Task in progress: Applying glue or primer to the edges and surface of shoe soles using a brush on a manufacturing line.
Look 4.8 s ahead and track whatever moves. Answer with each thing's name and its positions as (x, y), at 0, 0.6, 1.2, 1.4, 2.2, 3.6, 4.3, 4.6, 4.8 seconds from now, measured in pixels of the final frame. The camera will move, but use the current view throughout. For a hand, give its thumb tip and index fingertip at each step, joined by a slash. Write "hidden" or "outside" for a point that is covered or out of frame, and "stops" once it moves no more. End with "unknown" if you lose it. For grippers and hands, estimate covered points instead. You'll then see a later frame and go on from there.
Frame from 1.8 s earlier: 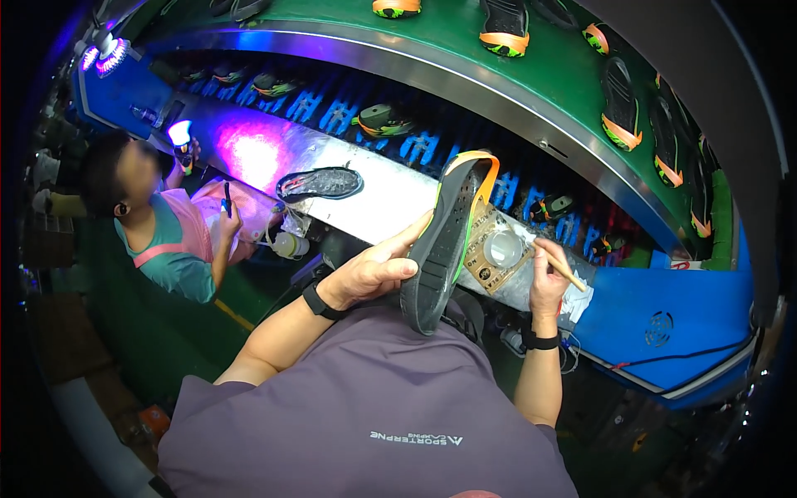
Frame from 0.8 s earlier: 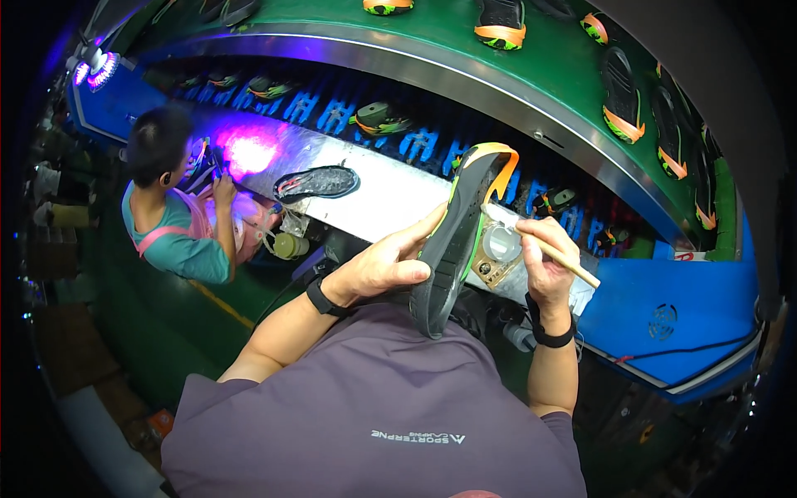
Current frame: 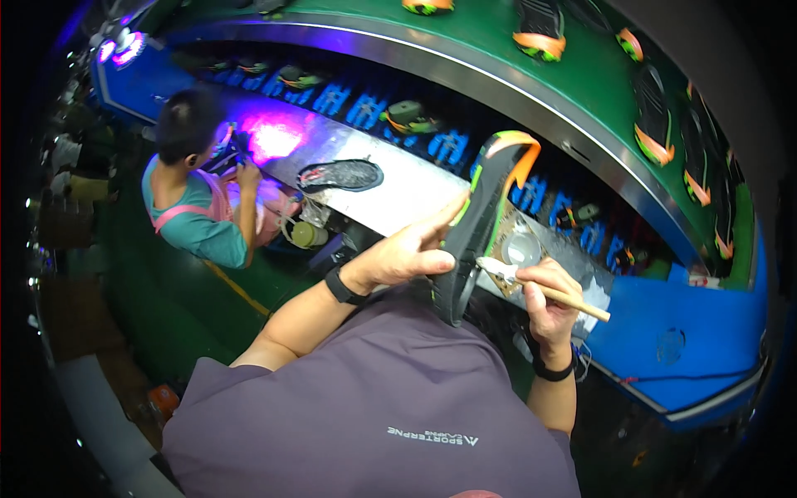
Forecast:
wooden-handled glue brush: (545, 290) (566, 274) (542, 265) (542, 262) (540, 256) (526, 243) (518, 273) (514, 256) (515, 268)
black sole with orange heel: (479, 227) (424, 27) outside stops
black sole with orange heel: hidden outside outside outside (416, 223) (449, 202) (429, 166) (440, 173) (436, 173)
left hand: (456, 264)/(465, 195) (371, 7)/(442, 15) outside (280, 9)/(269, 19) (379, 133)/(395, 126) (435, 248)/(440, 169) (418, 224)/(417, 138) (420, 236)/(427, 139) (420, 232)/(426, 138)
right hand: (522, 285)/(519, 277) (558, 270)/(553, 262) (528, 261)/(524, 255) (529, 258)/(527, 252) (531, 254)/(531, 254) (511, 237)/(509, 226) (496, 271)/(492, 260) (494, 257)/(490, 246) (495, 263)/(491, 252)

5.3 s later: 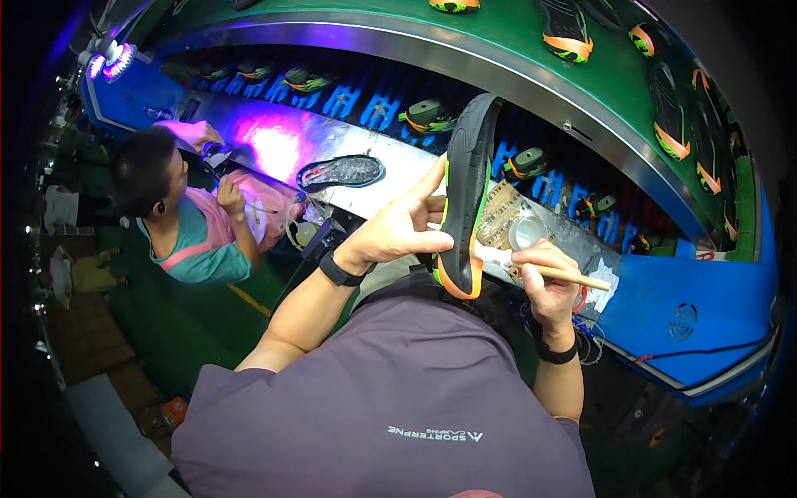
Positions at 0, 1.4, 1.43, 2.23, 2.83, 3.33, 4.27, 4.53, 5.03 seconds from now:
wooden-handled glue brush: (543, 269) (577, 242) (571, 239) (532, 256) (541, 265) (531, 265) (563, 242) (559, 230) (560, 225)
black sole with orange heel: (467, 195) (426, 165) (424, 165) (445, 166) (468, 250) (436, 248) outside stops
left hand: (456, 249)/(452, 152) (433, 251)/(439, 183) (433, 249)/(436, 183) (446, 264)/(445, 176) (456, 256)/(452, 193) (444, 251)/(446, 199) outside outside outside
right hand: (522, 264)/(518, 254) (561, 240)/(560, 234) (558, 238)/(556, 232) (513, 253)/(508, 243) (515, 261)/(509, 252) (510, 261)/(507, 252) (556, 237)/(549, 230) (550, 223)/(545, 217) (549, 214)/(543, 214)

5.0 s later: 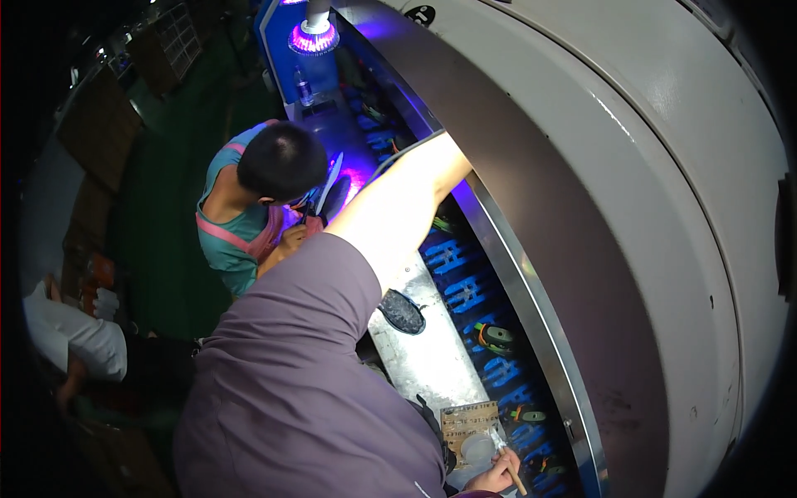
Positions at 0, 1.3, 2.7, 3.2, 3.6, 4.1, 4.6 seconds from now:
wooden-handled glue brush: (509, 466) (495, 458) (503, 468) (493, 474) (500, 474) (469, 488) (482, 490)
black sole with orange heel: hidden (445, 377) (423, 444) (427, 447) (431, 447) (436, 434) (432, 431)
left hand: (550, 129)/(534, 116) (448, 360)/(471, 370) (424, 422)/(447, 430) (452, 433)/(471, 425) (449, 436)/(478, 410) (448, 424)/(483, 388) (445, 420)/(479, 387)
right hand: (508, 455)/(505, 451) (490, 450)/(490, 449) (491, 461)/(495, 454) (483, 466)/(487, 460) (489, 465)/(493, 458) (458, 478)/(460, 472) (471, 479)/(474, 472)

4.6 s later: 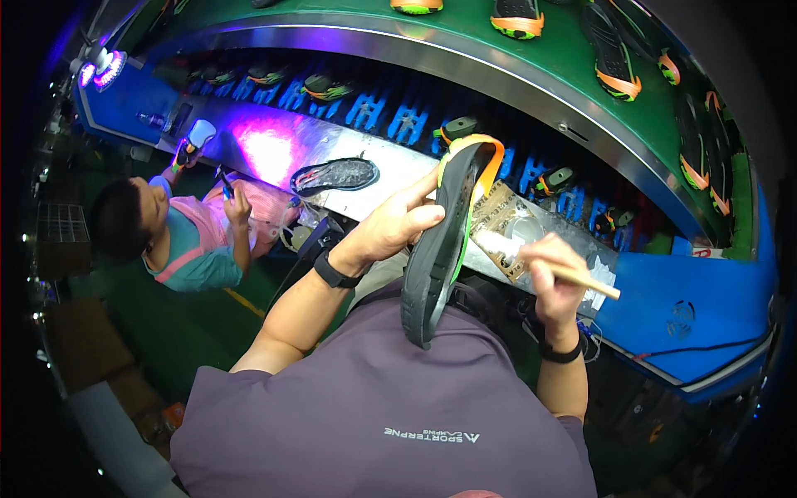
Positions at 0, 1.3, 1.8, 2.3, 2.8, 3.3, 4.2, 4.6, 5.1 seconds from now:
wooden-handled glue brush: (552, 266) (588, 248) (562, 246) (553, 239) (537, 236) (550, 247) (546, 223) (539, 223) (538, 260)
black sole with orange heel: (446, 239) (423, 90) hidden hidden hidden hidden hidden hidden hidden
black sole with orange heel: outside outside outside (257, 3) (365, 193) (440, 227) (459, 216) (454, 201) (432, 164)
left hand: (442, 214)/(454, 163) (377, 109)/(400, 65) outside (230, 30)/(222, 36) (295, 101)/(311, 95) (404, 263)/(434, 210) (439, 268)/(449, 184) (436, 254)/(443, 172) (422, 231)/(417, 144)
right hand: (530, 262)/(524, 251) (584, 244)/(578, 234) (555, 239)/(550, 233) (541, 236)/(538, 233) (527, 235)/(528, 236) (545, 241)/(543, 237) (527, 222)/(523, 210) (519, 220)/(515, 209) (513, 256)/(508, 246)

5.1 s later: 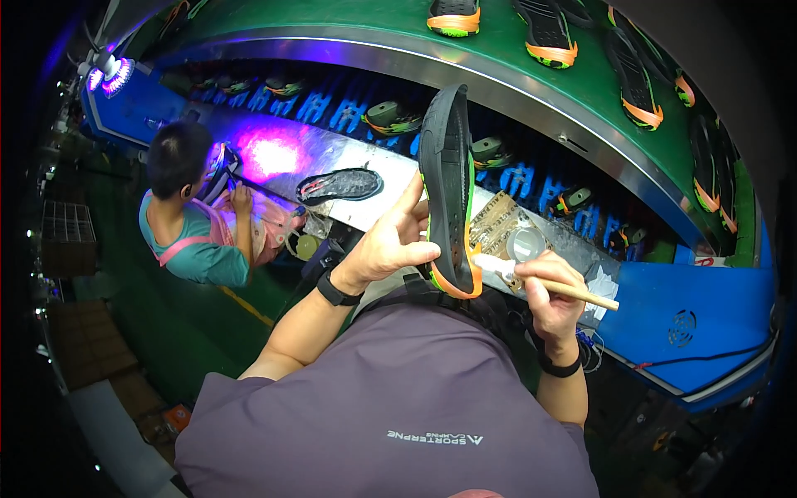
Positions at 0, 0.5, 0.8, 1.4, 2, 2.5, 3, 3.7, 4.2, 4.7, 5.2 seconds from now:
wooden-handled glue brush: (548, 284) (533, 277) (521, 268) (514, 276) (516, 269) (532, 264) (533, 251) (548, 246) (531, 244) (550, 256) (527, 232)
black sole with orange heel: (450, 192) (439, 196) (437, 202) (396, 176) (406, 250) (356, 88) hidden hidden (371, 3) stops
black sole with orange heel: hidden hidden hidden hidden hidden hidden hidden hidden (305, 42) (370, 172) (402, 245)
left hand: (438, 256)/(434, 166) (423, 263)/(429, 165) (420, 265)/(429, 169) (408, 256)/(413, 185) (423, 271)/(401, 186) (347, 120)/(370, 73) outside (297, 9)/(291, 3) (302, 45)/(301, 36) (351, 156)/(382, 154) (385, 213)/(409, 223)
right hand: (524, 279)/(520, 270) (511, 274)/(505, 264) (501, 269)/(496, 259) (494, 272)/(489, 264) (498, 265)/(492, 258) (523, 261)/(516, 252) (524, 244)/(519, 238) (536, 239)/(536, 236) (528, 242)/(527, 243) (541, 251)/(540, 251) (510, 232)/(506, 223)

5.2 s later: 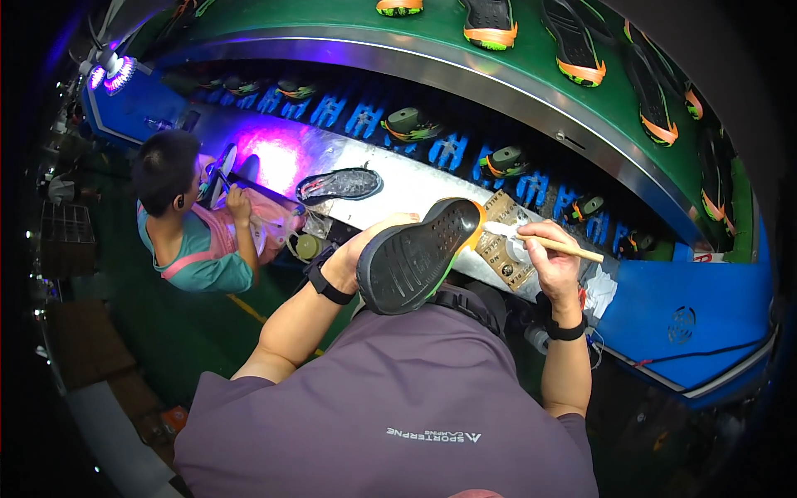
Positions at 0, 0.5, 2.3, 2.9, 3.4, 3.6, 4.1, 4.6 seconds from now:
wooden-handled glue brush: (544, 242) (540, 232) (528, 273) (552, 238) (539, 246) (542, 250) (547, 252) (531, 238)
black sole with orange heel: (420, 255) (420, 262) (432, 225) (424, 237) (397, 228) (395, 227) (414, 254) (411, 256)
left hand: (402, 222)/(427, 232) (407, 230)/(431, 245) (426, 205)/(442, 160) (414, 204)/(446, 191) (396, 201)/(437, 219) (395, 200)/(439, 217) (404, 221)/(424, 230) (402, 226)/(425, 228)
right hand: (528, 242)/(524, 232) (523, 233)/(519, 223) (506, 270)/(501, 259) (539, 234)/(532, 225) (530, 245)/(530, 243) (534, 245)/(534, 242) (530, 247)/(528, 238) (515, 237)/(510, 227)

